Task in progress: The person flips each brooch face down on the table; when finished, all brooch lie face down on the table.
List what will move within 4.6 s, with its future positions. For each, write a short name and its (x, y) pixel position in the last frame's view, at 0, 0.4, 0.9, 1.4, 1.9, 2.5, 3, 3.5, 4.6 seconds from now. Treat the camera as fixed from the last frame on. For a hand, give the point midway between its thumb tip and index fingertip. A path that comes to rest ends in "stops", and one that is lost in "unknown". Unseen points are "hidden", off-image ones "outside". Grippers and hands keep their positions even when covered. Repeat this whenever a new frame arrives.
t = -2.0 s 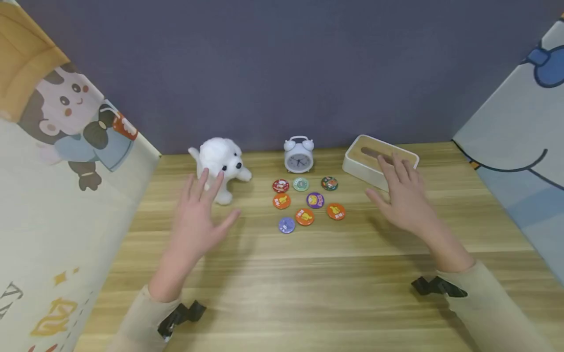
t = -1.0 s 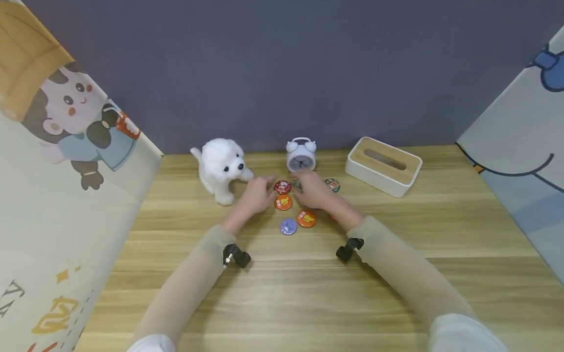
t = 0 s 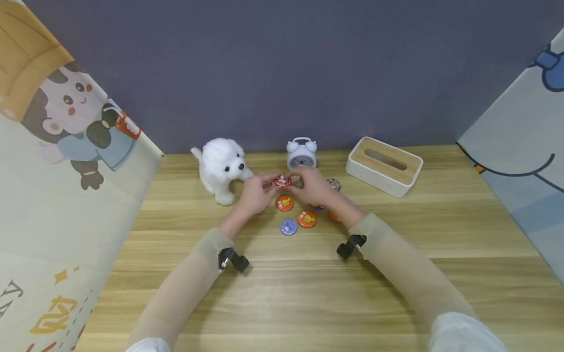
dark red round brooch: (282, 181) (284, 170) (287, 167) (285, 172) (282, 178) (283, 184) (281, 185) (280, 189) hidden
left hand: (281, 181) (282, 169) (283, 168) (283, 173) (281, 180) (283, 186) (282, 187) (287, 185) (305, 185)
right hand: (288, 183) (292, 171) (294, 164) (291, 167) (288, 178) (287, 185) (286, 187) (299, 184) (311, 185)

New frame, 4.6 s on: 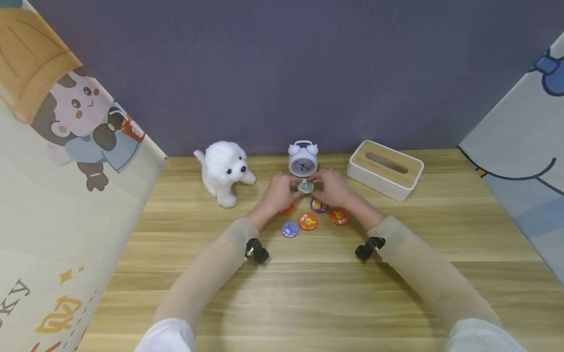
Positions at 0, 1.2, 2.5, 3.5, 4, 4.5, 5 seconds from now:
light green round brooch: (306, 187) (305, 172) (309, 176) (306, 186) (306, 189) (307, 189) hidden
left hand: (307, 187) (304, 171) (307, 178) (307, 188) (307, 191) (313, 186) (331, 183)
right hand: (312, 188) (314, 175) (315, 177) (311, 188) (312, 191) (322, 181) (338, 181)

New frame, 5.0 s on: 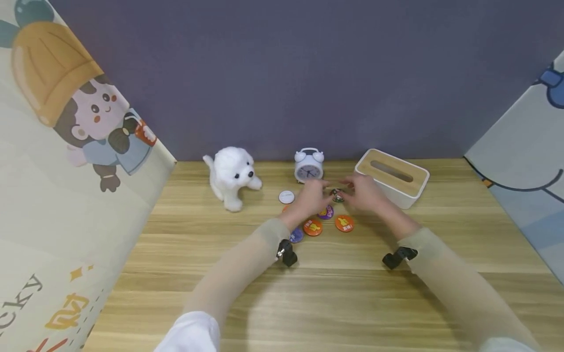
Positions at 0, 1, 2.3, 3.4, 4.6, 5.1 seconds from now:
dark green round brooch: (337, 195) (339, 193) (344, 183) (342, 196) stops
left hand: (337, 190) (342, 193) (344, 184) (344, 198) (321, 207) (326, 210)
right hand: (343, 187) (345, 195) (353, 178) (349, 198) (332, 210) (329, 211)

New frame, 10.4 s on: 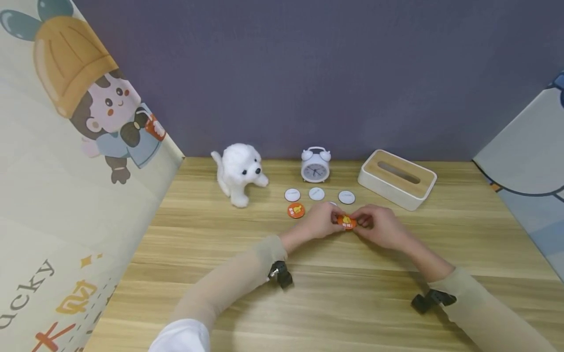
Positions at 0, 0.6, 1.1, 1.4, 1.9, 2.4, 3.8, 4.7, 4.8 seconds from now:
orange round brooch: (347, 222) (348, 206) (348, 200) (348, 203) (350, 207) (351, 219) (351, 229) stops
left hand: (350, 223) (348, 205) (346, 197) (348, 204) (349, 209) (353, 222) (300, 209) stops
right hand: (357, 225) (358, 211) (359, 205) (359, 201) (359, 210) (359, 222) (323, 209) (301, 214) (302, 213)

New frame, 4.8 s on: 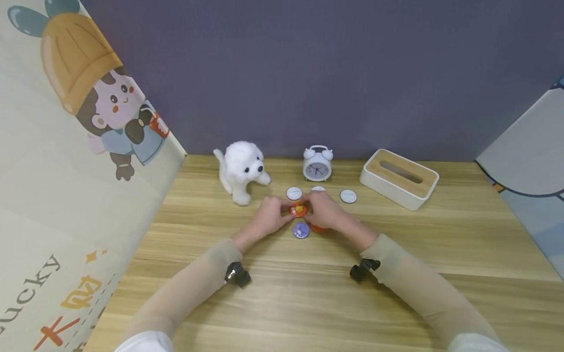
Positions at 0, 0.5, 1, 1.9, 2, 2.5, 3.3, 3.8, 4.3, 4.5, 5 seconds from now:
orange round brooch: (299, 209) (304, 203) (308, 191) (307, 193) (307, 194) (309, 202) (306, 207) stops
left hand: (299, 210) (304, 205) (305, 191) (305, 196) (305, 197) (308, 205) (306, 211) (307, 209) (320, 229) stops
right hand: (304, 212) (311, 206) (314, 193) (313, 190) (312, 194) (312, 204) (309, 210) (316, 207) (330, 222) (331, 225) (330, 229)

